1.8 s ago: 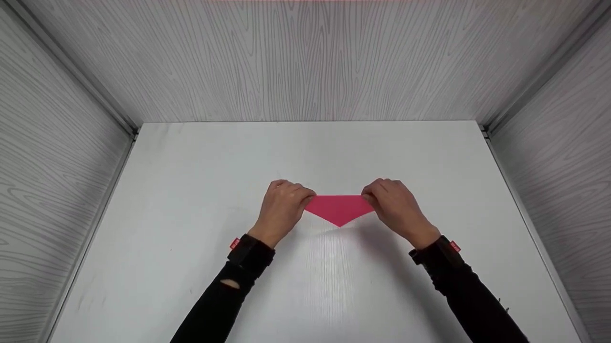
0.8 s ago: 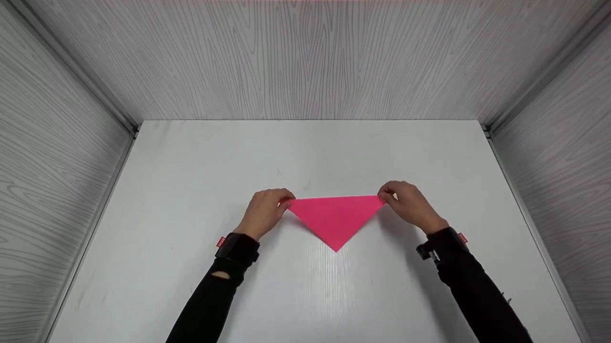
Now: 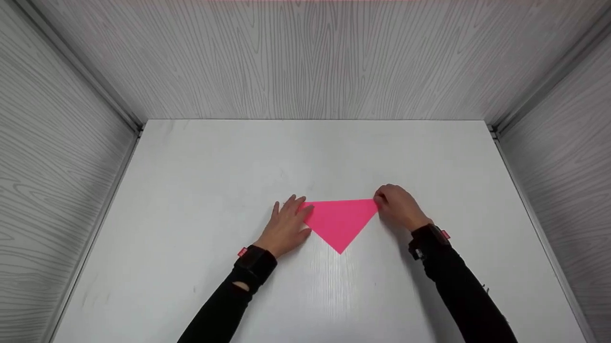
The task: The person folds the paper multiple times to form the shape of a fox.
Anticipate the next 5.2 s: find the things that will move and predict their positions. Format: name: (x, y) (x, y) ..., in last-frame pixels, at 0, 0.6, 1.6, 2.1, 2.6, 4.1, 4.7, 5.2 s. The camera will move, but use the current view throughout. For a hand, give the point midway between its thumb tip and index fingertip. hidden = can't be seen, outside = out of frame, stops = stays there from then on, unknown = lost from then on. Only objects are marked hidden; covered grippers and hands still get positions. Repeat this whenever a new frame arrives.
left hand: (306, 213) (320, 228) (321, 225) (324, 222) (323, 223) (323, 216) stops
right hand: (373, 196) (373, 192) (337, 225) (337, 226) (336, 224) (348, 218) (346, 207) (343, 203)

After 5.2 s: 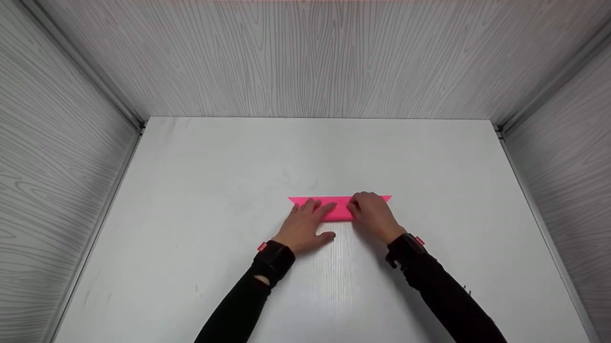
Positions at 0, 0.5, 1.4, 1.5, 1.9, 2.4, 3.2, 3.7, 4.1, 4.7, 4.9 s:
right hand: (346, 203) (347, 201) (346, 200) (346, 200) (346, 200) (347, 200) (343, 211) (344, 213) (359, 213) (363, 209) (350, 211)

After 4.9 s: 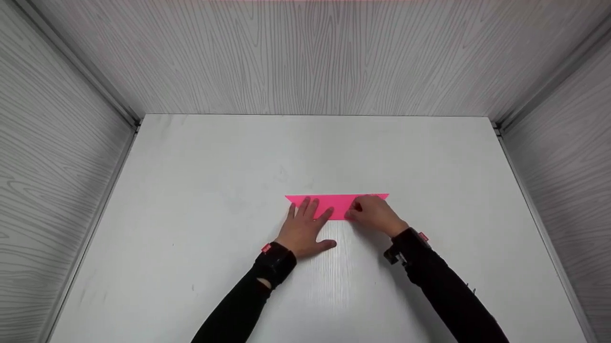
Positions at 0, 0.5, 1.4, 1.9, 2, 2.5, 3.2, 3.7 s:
left hand: (329, 221) (329, 218) (330, 207) (329, 208) (328, 208) (321, 206) stops

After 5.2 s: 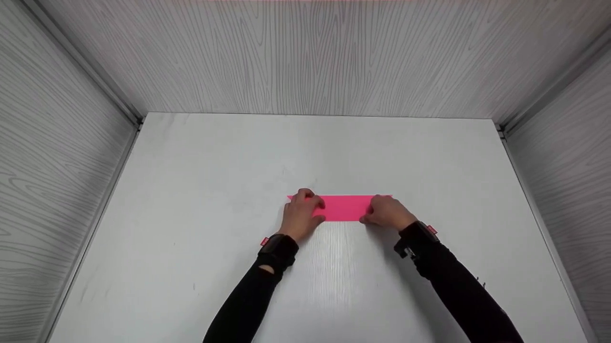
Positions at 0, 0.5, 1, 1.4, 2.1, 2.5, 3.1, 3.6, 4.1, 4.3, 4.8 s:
right hand: (364, 215) (357, 213) (342, 214) (344, 212) (343, 214) (344, 212) (344, 214) (344, 211) (349, 207) stops

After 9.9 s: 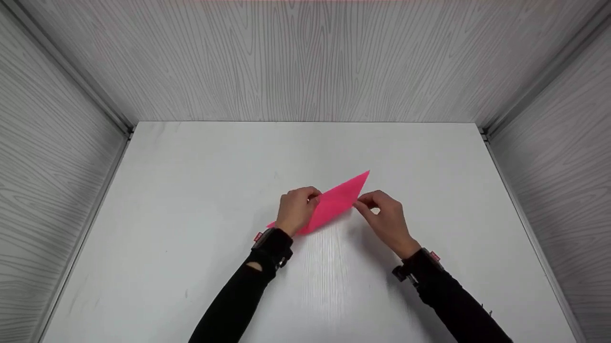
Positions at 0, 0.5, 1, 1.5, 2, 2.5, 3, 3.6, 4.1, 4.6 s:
pink origami paper: (329, 206) (327, 214) (329, 218) (331, 219) (333, 217) stops
left hand: (317, 193) (320, 199) (322, 197) (321, 203) (324, 216) stops
right hand: (352, 200) (331, 193) (327, 201) (329, 202) (331, 200) (352, 195) (370, 197) (369, 201) (361, 204) (350, 213)

